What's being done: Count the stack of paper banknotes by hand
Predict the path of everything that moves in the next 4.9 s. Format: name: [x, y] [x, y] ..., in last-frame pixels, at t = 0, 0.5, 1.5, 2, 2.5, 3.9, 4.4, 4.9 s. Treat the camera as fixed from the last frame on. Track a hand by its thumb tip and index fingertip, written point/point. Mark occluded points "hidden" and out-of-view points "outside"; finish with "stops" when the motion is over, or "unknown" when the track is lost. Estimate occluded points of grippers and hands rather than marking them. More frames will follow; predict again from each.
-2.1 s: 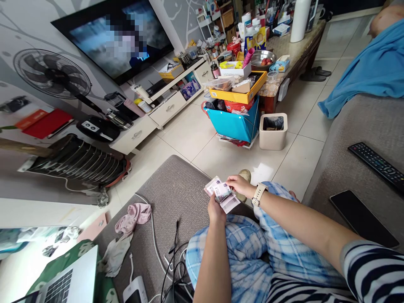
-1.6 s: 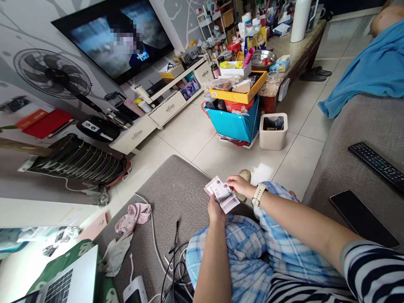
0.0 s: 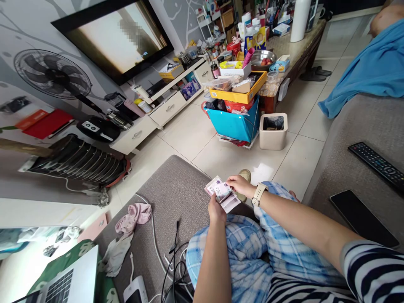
right hand: [226, 183]/[229, 187] [225, 184]/[228, 187] [226, 183]/[230, 186] [227, 183]/[232, 187] [226, 183]/[232, 187] [224, 182]/[227, 189] [225, 201]/[224, 190] unknown

